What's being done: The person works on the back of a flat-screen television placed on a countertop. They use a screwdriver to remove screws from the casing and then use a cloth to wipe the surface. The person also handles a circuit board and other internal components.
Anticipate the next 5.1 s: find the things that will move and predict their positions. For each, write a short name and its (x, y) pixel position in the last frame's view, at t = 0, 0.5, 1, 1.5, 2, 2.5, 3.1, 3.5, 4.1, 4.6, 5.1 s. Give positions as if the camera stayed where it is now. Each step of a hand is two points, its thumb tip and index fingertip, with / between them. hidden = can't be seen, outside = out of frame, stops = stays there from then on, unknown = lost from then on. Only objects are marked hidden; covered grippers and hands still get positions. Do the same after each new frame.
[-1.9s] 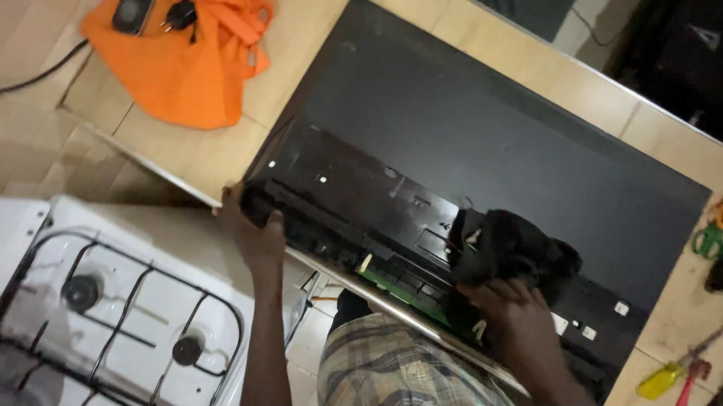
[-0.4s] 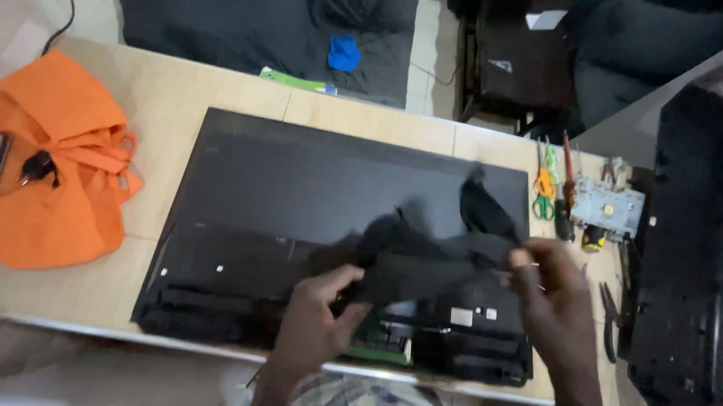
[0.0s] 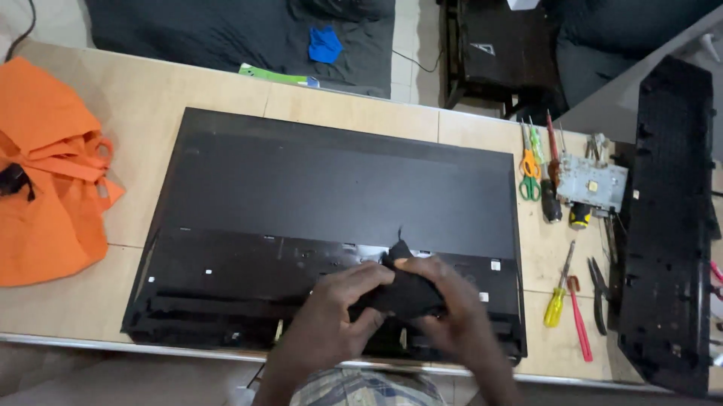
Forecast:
black cloth: (401, 291) (391, 296) (434, 297) (425, 301) (380, 303) (371, 320) (326, 309) (401, 325) (474, 307) (498, 327) (381, 349)
left hand: (383, 312)/(395, 281) (367, 298)/(378, 273) (305, 324)/(304, 275) (302, 323)/(304, 277) (296, 313)/(305, 271) (134, 302)/(105, 297) (155, 305)/(128, 296) (158, 306)/(130, 297) (157, 310)/(136, 298) (154, 308)/(133, 297) (153, 304)/(126, 298)
right hand: (412, 305)/(402, 267) (381, 320)/(394, 268) (396, 321)/(391, 300) (404, 336)/(382, 305) (324, 328)/(299, 302) (359, 336)/(343, 311) (331, 322)/(296, 306) (417, 331)/(388, 314) (443, 331)/(432, 306) (463, 357)/(437, 336) (393, 369)/(384, 371)

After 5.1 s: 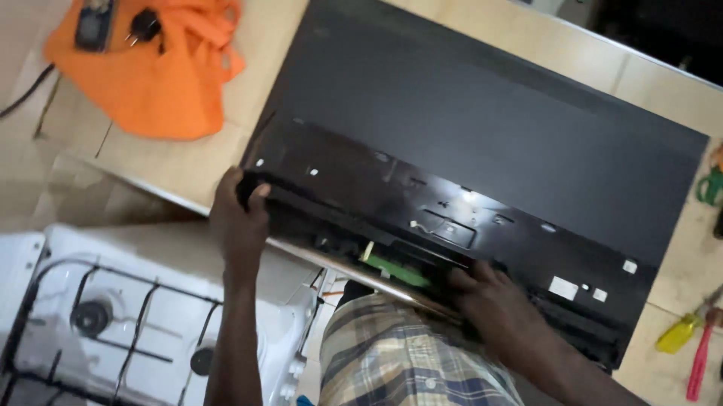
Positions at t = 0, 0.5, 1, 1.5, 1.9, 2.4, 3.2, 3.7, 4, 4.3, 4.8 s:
black cloth: (474, 302) (412, 280) (414, 265) (330, 262) (399, 252) (488, 110) (325, 75) (348, 12) (539, 102) (640, 156) (515, 172)
left hand: (261, 185)/(237, 172) (259, 187)/(239, 170) (260, 186)/(238, 171) (214, 195)/(223, 170) (207, 195)/(214, 170) (229, 190)/(227, 169) (277, 178)/(238, 166) (273, 182)/(235, 164) (271, 185)/(235, 167) (272, 185)/(238, 166) (439, 144)/(434, 110)
right hand: (483, 326)/(473, 324) (411, 291)/(400, 276) (432, 266)/(413, 254) (265, 227)/(240, 214) (419, 226)/(392, 228) (469, 69)/(456, 38) (289, 125)/(265, 79) (320, 4)/outside (531, 79)/(533, 48) (639, 131)/(662, 114) (503, 140)/(522, 113)

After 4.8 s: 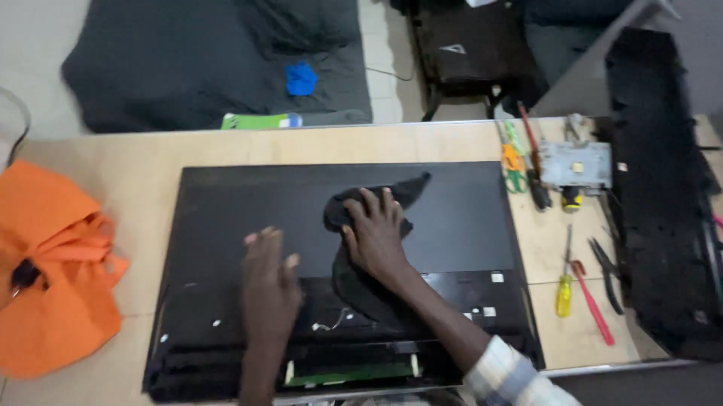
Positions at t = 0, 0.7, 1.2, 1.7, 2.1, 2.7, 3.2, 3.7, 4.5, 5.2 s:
black cloth: (367, 248) (502, 289) (613, 353) (622, 375) (539, 323) (543, 349) (550, 370) (608, 382) (601, 363) (569, 403)
green-handled scissors: (516, 177) (540, 233) (580, 322) stops
left hand: (289, 262)/(277, 239) (354, 242)/(330, 212) (349, 245)/(326, 217) (384, 249)/(371, 218) (482, 297)/(467, 260) (481, 293)/(470, 257) (481, 293)/(467, 257) stops
right hand: (346, 230)/(347, 207) (508, 260)/(531, 242) (635, 337)/(636, 319) (609, 348)/(619, 317) (508, 283)/(515, 270) (538, 308)/(542, 310) (541, 344)/(550, 350) (592, 363)/(596, 360) (594, 371)/(573, 340) (560, 380)/(557, 361)

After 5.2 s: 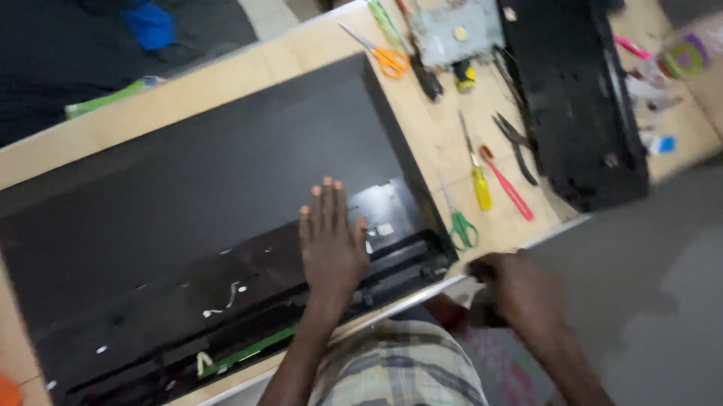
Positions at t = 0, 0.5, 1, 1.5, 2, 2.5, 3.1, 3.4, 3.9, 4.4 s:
black cloth: (488, 291) (450, 240) (506, 244) (391, 271) (228, 351) (353, 246) (370, 246) (351, 250) (379, 244) (274, 268)
yellow-handled screwdriver: (476, 166) (476, 166) (476, 166) (486, 167) (487, 175) (490, 232) (473, 231) (429, 239) (477, 222) (358, 254)
left hand: (370, 216)/(345, 183) (371, 214)/(344, 182) (365, 216)/(342, 183) (376, 276)/(363, 264) (208, 330)/(207, 315) (362, 261)/(379, 238) (387, 277)/(382, 233) (384, 285)/(374, 236) (396, 276)/(392, 234) (248, 269)/(264, 238)
right hand: (477, 272)/(473, 254) (432, 239)/(437, 226) (494, 225)/(502, 206) (491, 192)/(501, 182) (501, 193)/(500, 196) (504, 253)/(508, 228) (498, 245)/(476, 232) (444, 245)/(428, 240) (492, 224)/(482, 227) (379, 265)/(356, 257)

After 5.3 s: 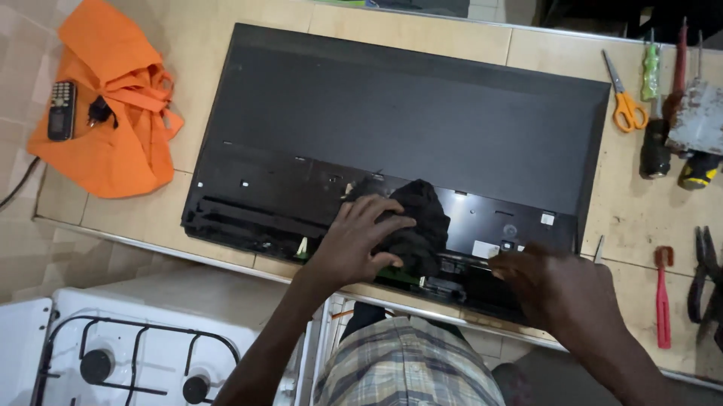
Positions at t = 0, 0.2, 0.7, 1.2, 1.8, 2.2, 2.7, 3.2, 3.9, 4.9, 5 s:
black cloth: (409, 226) (400, 227) (364, 214) (338, 212) (269, 186) (328, 211) (249, 208) (186, 171) (176, 163) (187, 164) (192, 163)
yellow-handled screwdriver: (483, 264) (471, 258) (435, 248) (431, 250) (317, 213) (413, 238) (310, 213) (285, 190) (232, 172) (218, 193) (240, 197)
black flat-screen television: (398, 175) (398, 175) (398, 175) (379, 169) (371, 154) (355, 157) (365, 162) (363, 151) stops
left hand: (397, 261)/(412, 223) (382, 253)/(403, 223) (337, 221)/(357, 210) (209, 147)/(184, 123) (195, 157)/(168, 144) (190, 157)/(169, 145) (191, 154)/(174, 145) (196, 158)/(176, 143) (202, 174)/(171, 147) (161, 167)/(162, 148) (157, 171)/(162, 154)
right hand: (496, 271)/(491, 262) (494, 275)/(483, 265) (447, 257)/(444, 248) (442, 254)/(436, 236) (333, 221)/(323, 209) (435, 249)/(429, 235) (324, 218)/(312, 214) (300, 196)/(291, 188) (237, 174)/(231, 171) (228, 187)/(227, 189) (248, 194)/(247, 195)

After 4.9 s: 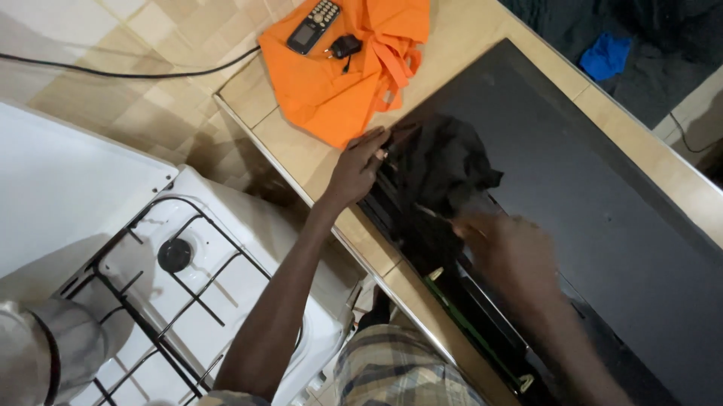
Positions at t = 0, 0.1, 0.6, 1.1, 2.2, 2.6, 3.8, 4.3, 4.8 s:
black cloth: (441, 178) (442, 179) (425, 168) (396, 152) (383, 147) (400, 163) (521, 172) (390, 209) (388, 187)
yellow-handled screwdriver: (450, 222) (469, 240) (422, 193) (387, 160) (379, 178) (425, 149) (673, 218) (460, 217) (423, 223)
left hand: (380, 147)/(388, 129) (372, 146)/(386, 134) (359, 160)/(376, 143) (357, 174)/(380, 143) (351, 183)/(350, 162) (357, 180)/(353, 170) (403, 130)/(380, 133) (352, 185)/(352, 169) (370, 202)/(359, 167)
right hand: (471, 229)/(456, 223) (487, 248)/(472, 241) (436, 198)/(423, 193) (406, 155)/(402, 159) (386, 162)/(391, 183) (445, 160)/(435, 157) (639, 201)/(632, 212) (447, 247)/(449, 214) (413, 233)/(410, 224)

